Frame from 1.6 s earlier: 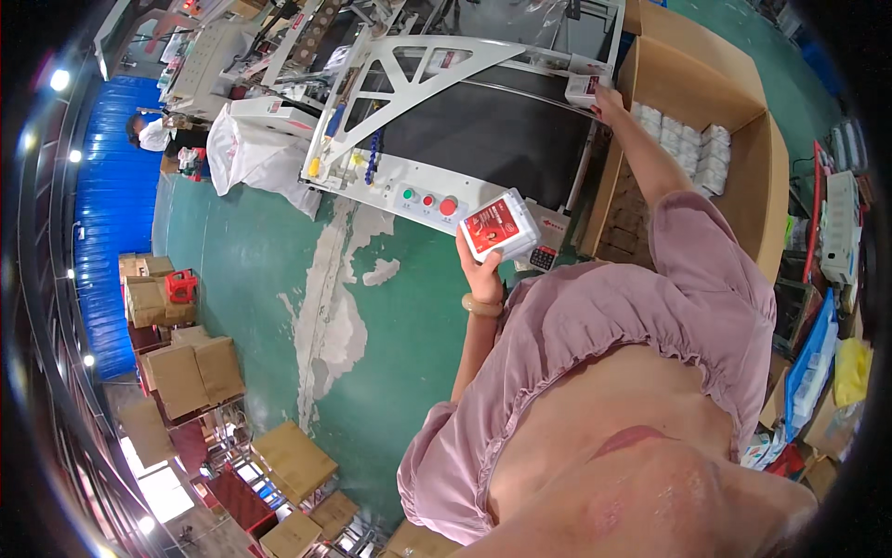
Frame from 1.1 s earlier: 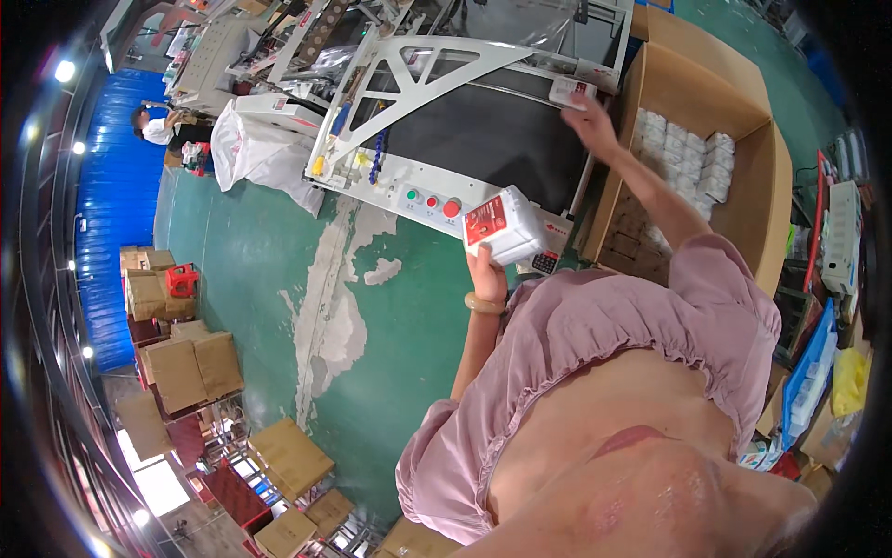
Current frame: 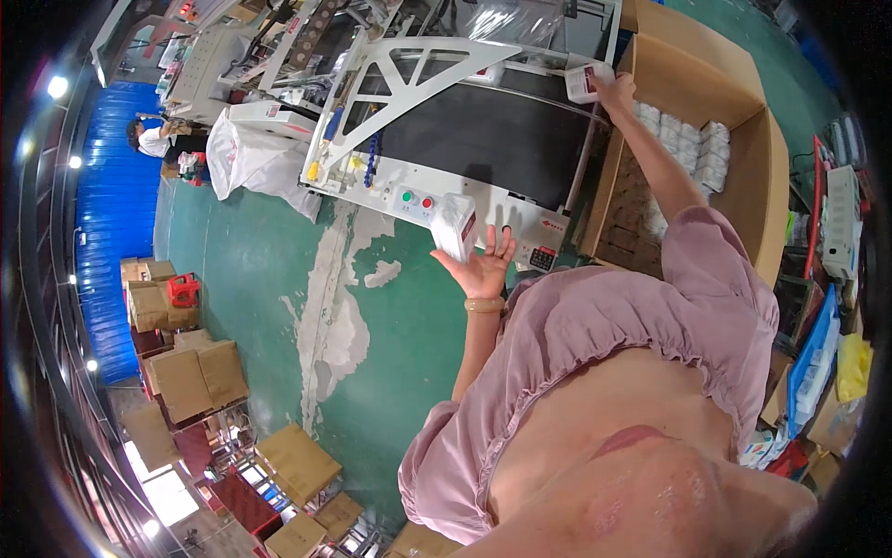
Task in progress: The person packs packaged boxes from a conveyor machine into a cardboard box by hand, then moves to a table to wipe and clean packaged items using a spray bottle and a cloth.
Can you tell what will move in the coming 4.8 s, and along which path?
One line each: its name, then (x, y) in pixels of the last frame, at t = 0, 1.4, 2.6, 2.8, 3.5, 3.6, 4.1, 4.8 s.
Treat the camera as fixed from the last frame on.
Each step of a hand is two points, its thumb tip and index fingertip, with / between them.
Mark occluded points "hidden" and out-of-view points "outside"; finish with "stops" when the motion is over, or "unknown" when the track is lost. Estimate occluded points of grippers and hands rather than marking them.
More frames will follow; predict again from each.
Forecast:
white plastic box with red label: (585, 82) (508, 77) hidden hidden hidden hidden hidden hidden
white plastic box with red label: (453, 227) (547, 164) (608, 66) (608, 66) (608, 66) (608, 66) hidden hidden
white plastic box with red label: hidden hidden (720, 123) (718, 134) (724, 121) (752, 118) (665, 93) (578, 91)
white plastic box with red label: hidden hidden hidden hidden hidden hidden (609, 168) (448, 252)
left hand: (432, 254)/(473, 225) (492, 229)/(516, 229) (670, 192)/(677, 204) (690, 186)/(694, 202) (695, 171)/(700, 175) (697, 164)/(701, 171) (598, 185)/(591, 140) (472, 295)/(444, 262)
right hand: (586, 77)/(614, 73) (560, 175)/(563, 133) (659, 112)/(668, 96) (706, 145)/(716, 134) (708, 140)/(723, 118) (729, 148)/(749, 119) (665, 134)/(679, 79) (580, 90)/(596, 98)

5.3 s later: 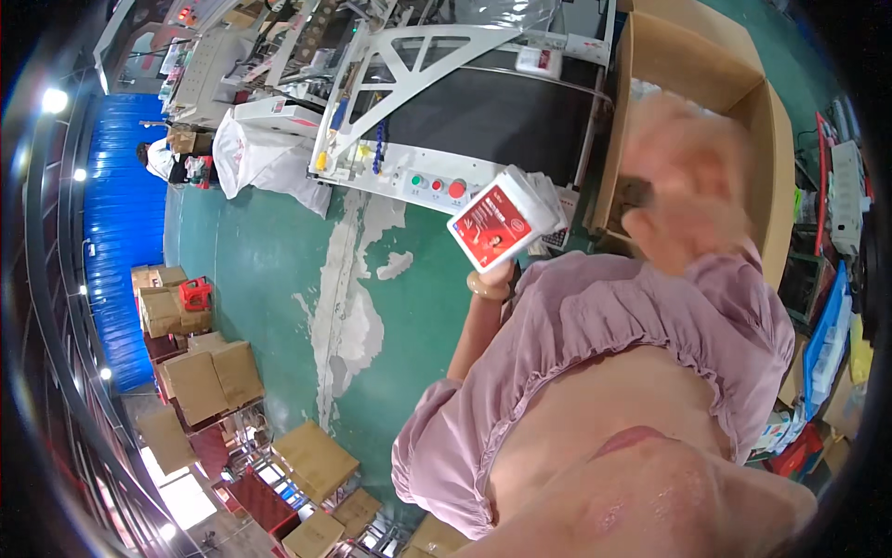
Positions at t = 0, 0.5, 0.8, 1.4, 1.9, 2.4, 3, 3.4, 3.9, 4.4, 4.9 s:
white plastic box with red label: (499, 223) (492, 228) (487, 216) (563, 74) (526, 65) (526, 65) hidden hidden hidden hidden hidden
white plastic box with red label: (544, 204) (513, 210) (496, 214) (465, 221) (483, 197) (553, 70) (572, 74) (507, 68) (507, 68) hidden hidden
white plastic box with red label: hidden hidden hidden (514, 240) (538, 222) (527, 226) (509, 241) (515, 230) (558, 199) (609, 57) (578, 76)
left hand: (506, 232)/(485, 203) (502, 232)/(473, 206) (515, 238)/(468, 208) (501, 260)/(456, 240) (520, 223)/(491, 197) (515, 221)/(499, 206) (490, 237)/(481, 225) (482, 223)/(486, 215) (508, 200)/(515, 198) (515, 212)/(522, 208) (526, 232)/(529, 227)
right hand: (623, 222)/(626, 178) (568, 283)/(577, 265) (529, 227)/(490, 186) (571, 53)/(579, 80) (547, 230)/(511, 181) (574, 67)/(579, 69) (579, 67)/(604, 69) (552, 157)/(545, 131) (577, 215)/(561, 177) (613, 48)/(634, 44) (585, 61)/(611, 59)

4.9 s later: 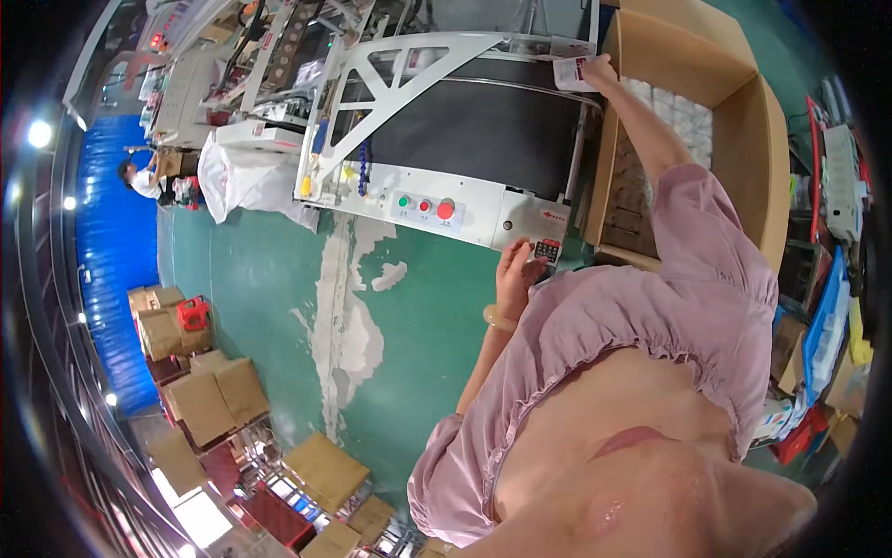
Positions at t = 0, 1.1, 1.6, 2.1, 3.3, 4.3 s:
white plastic box with red label: (573, 74) (460, 80) hidden hidden hidden hidden
white plastic box with red label: hidden hidden hidden hidden (559, 59) (469, 91)
white plastic box with red label: hidden hidden hidden hidden (483, 232) (517, 198)
left hand: (522, 247)/(525, 240) (599, 228)/(590, 222) (580, 242)/(568, 233) (596, 222)/(581, 223) (510, 284)/(493, 249) (533, 253)/(494, 200)
right hand: (580, 60)/(608, 57) (604, 175)/(604, 162) (595, 168)/(599, 157) (600, 163)/(610, 148) (563, 42)/(577, 61) (561, 229)/(524, 183)

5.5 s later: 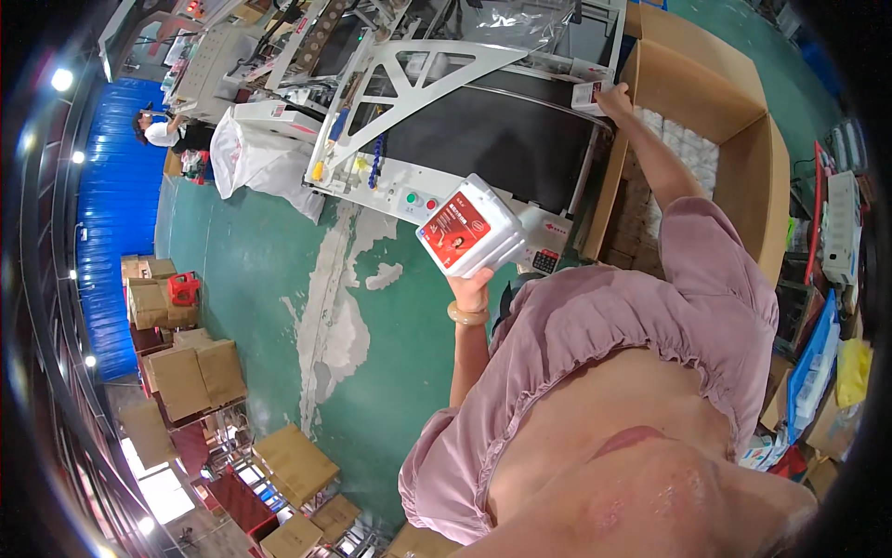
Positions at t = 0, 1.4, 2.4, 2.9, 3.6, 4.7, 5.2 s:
white plastic box with red label: (466, 227) (583, 55) (542, 89) (542, 89) hidden hidden hidden
white plastic box with red label: (493, 246) (499, 230) (513, 218) (558, 138) (579, 95) (491, 74) hidden
white plastic box with red label: hidden (525, 251) (468, 191) (457, 220) (466, 229) (594, 73) (587, 94)
left hand: (490, 271)/(454, 233) (508, 267)/(472, 221) (440, 222)/(467, 188) (433, 239)/(457, 218) (438, 249)/(471, 229) (509, 235)/(519, 233) (583, 235)/(589, 231)
right hand: (595, 90)/(619, 89) (600, 45)/(595, 54) (546, 229)/(517, 195) (572, 154)/(575, 115) (590, 96)/(598, 102) (600, 71)/(625, 75) (602, 97)/(612, 102)

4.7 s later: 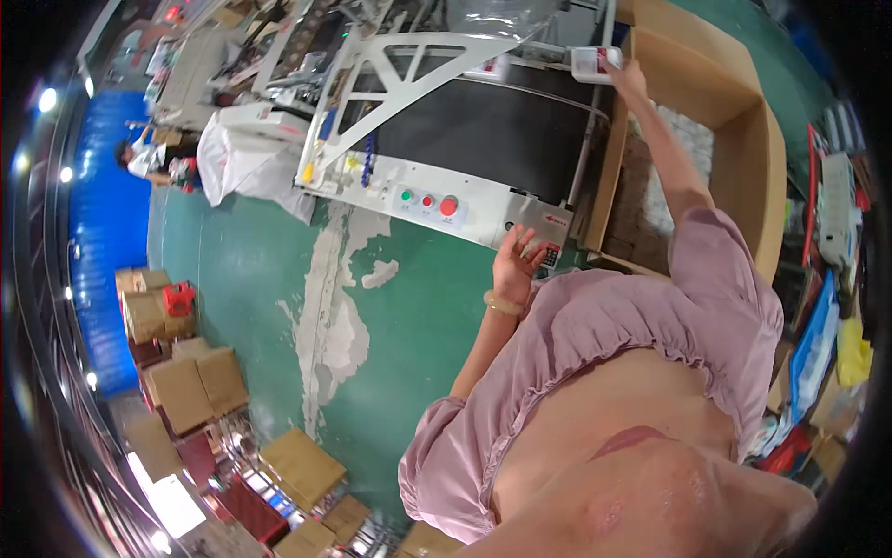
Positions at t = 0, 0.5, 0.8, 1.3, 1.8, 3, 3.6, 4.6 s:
white plastic box with red label: (594, 64) (585, 84) (567, 64) (567, 64) (567, 64) hidden hidden hidden
white plastic box with red label: hidden hidden hidden hidden (666, 83) (578, 82) hidden hidden
white plastic box with red label: hidden hidden hidden hidden hidden (468, 240) (478, 190) (591, 59)
left hand: (511, 231)/(521, 228) (587, 228)/(592, 224) (647, 188)/(642, 188) (597, 175)/(592, 184) (627, 154)/(630, 149) (494, 274)/(455, 234) (505, 245)/(476, 208) (481, 280)/(449, 244)
right hand: (597, 61)/(622, 64) (599, 87)/(608, 92) (647, 72)/(643, 63) (611, 108)/(615, 103) (663, 90)/(679, 72) (589, 56)/(590, 78) (556, 148)/(527, 92) (602, 45)/(613, 62)

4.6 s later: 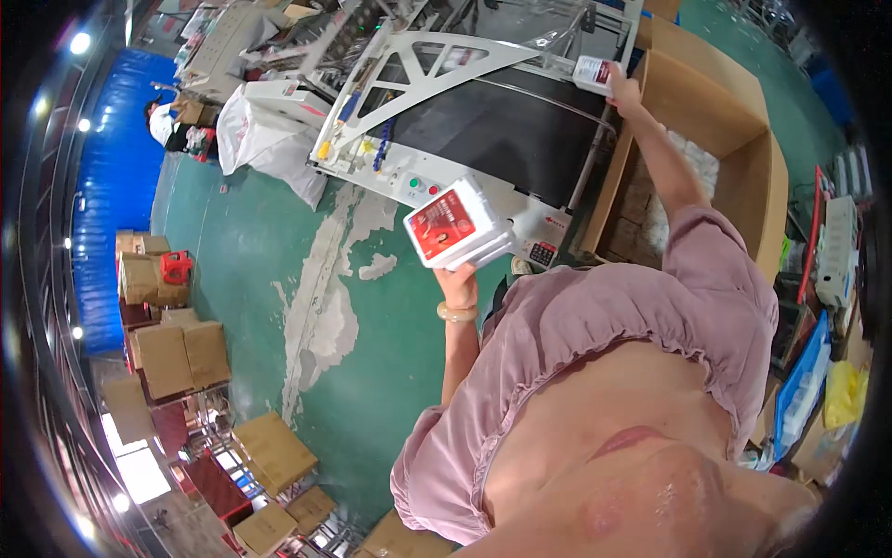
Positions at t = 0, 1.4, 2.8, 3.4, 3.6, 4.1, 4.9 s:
white plastic box with red label: (596, 75) (494, 78) hidden hidden hidden hidden hidden
white plastic box with red label: (450, 223) (492, 213) (498, 73) (498, 73) (498, 73) hidden hidden
white plastic box with red label: (477, 243) hidden (467, 213) (508, 199) (540, 117) (581, 97) (495, 75)
white plastic box with red label: hidden hidden hidden (460, 196) (442, 217) (439, 235) (538, 185)
left hand: (471, 266)/(444, 231) (503, 253)/(475, 216) (428, 241)/(449, 208) (427, 222)/(462, 192) (415, 239)/(446, 219) (413, 253)/(444, 234) (484, 214)/(513, 219)
right hand: (606, 61)/(617, 79) (535, 236)/(495, 200) (540, 157)/(539, 112) (548, 210)/(526, 183) (555, 126)/(571, 101) (592, 99)/(613, 109) (544, 199)/(556, 161)

